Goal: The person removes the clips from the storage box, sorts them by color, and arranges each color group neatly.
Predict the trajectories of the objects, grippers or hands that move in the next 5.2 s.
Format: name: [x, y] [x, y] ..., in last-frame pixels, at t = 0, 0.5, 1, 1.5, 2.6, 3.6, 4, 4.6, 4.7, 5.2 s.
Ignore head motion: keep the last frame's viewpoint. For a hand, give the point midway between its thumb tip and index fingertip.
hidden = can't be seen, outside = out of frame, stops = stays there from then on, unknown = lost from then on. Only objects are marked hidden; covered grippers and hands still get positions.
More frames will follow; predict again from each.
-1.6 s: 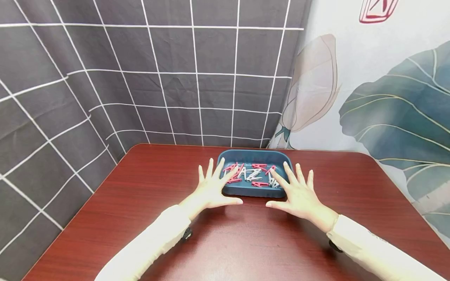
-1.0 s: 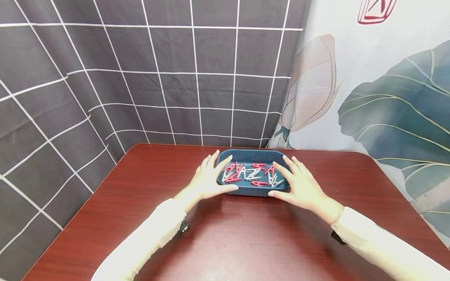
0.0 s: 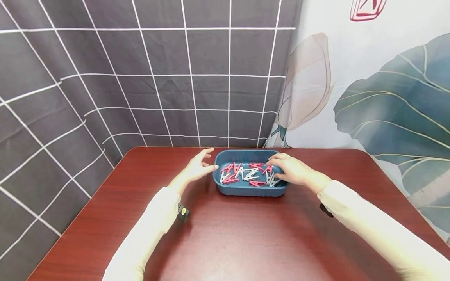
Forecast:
white clothes clip: [269, 179] [269, 179] [269, 179] [268, 179] [267, 174] [273, 166] [276, 166] [285, 176] [286, 177] [290, 189]
right hand: [274, 170] [267, 171] [269, 177] [270, 179] [266, 174] [276, 166] [281, 168] [289, 178] [290, 180] [293, 190]

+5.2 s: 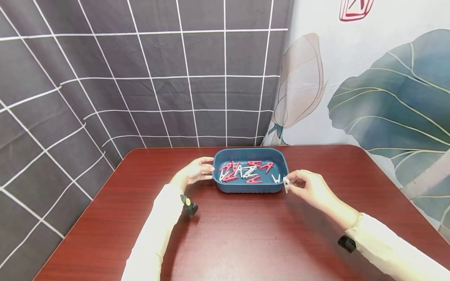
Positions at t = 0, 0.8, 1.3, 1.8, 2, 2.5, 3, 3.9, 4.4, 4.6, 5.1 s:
white clothes clip: [287, 184] [287, 196] [284, 203] [285, 206] [285, 206] [284, 209] stops
right hand: [290, 186] [291, 197] [288, 202] [287, 204] [287, 205] [285, 208] [285, 211] [290, 177] [277, 176] [278, 177] [275, 179]

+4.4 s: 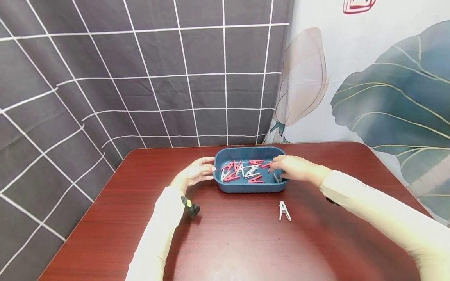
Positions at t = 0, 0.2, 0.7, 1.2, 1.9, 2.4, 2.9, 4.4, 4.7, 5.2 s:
white clothes clip: [278, 178] [278, 178] [275, 178] [274, 177] [268, 169] [272, 165] [279, 159] [299, 205] [298, 209] [297, 209]
right hand: [280, 175] [280, 177] [277, 179] [279, 179] [271, 169] [278, 163] [282, 159] [301, 204] [300, 210] [300, 210]

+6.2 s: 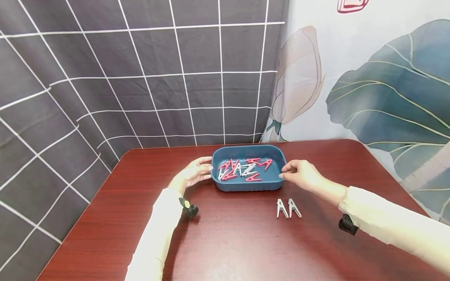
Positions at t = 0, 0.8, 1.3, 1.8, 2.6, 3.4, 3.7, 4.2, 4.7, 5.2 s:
white clothes clip: [248, 173] [248, 173] [248, 173] [246, 174] [245, 172] [248, 166] [250, 163] [259, 161] [268, 164] [287, 173]
right hand: [284, 174] [255, 167] [247, 171] [246, 175] [247, 174] [250, 166] [252, 163] [260, 156] [271, 158] [287, 168]

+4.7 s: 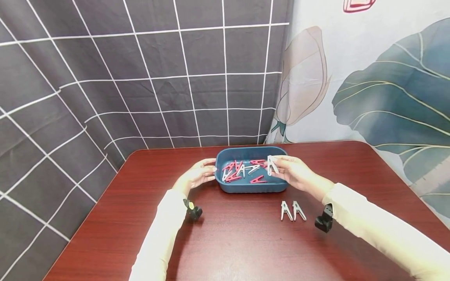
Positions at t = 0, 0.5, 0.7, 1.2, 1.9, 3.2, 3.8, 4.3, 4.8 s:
white clothes clip: [272, 165] [291, 175] [297, 180] [312, 192] [317, 209] [312, 209] stops
right hand: [275, 159] [291, 170] [297, 174] [311, 187] [316, 206] [318, 205] [314, 187] [304, 173] [293, 162]

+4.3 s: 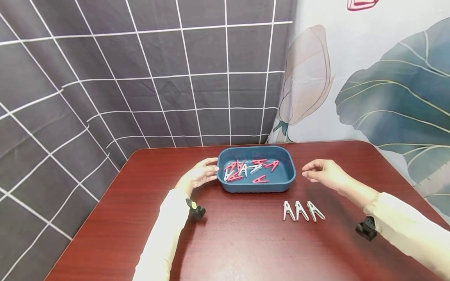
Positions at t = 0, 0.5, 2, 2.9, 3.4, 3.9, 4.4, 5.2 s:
white clothes clip: [255, 168] [255, 168] [255, 168] [253, 170] [253, 168] [253, 165] [256, 162] [270, 175]
right hand: [307, 173] [296, 162] [261, 164] [259, 169] [260, 170] [259, 168] [260, 164] [273, 178]

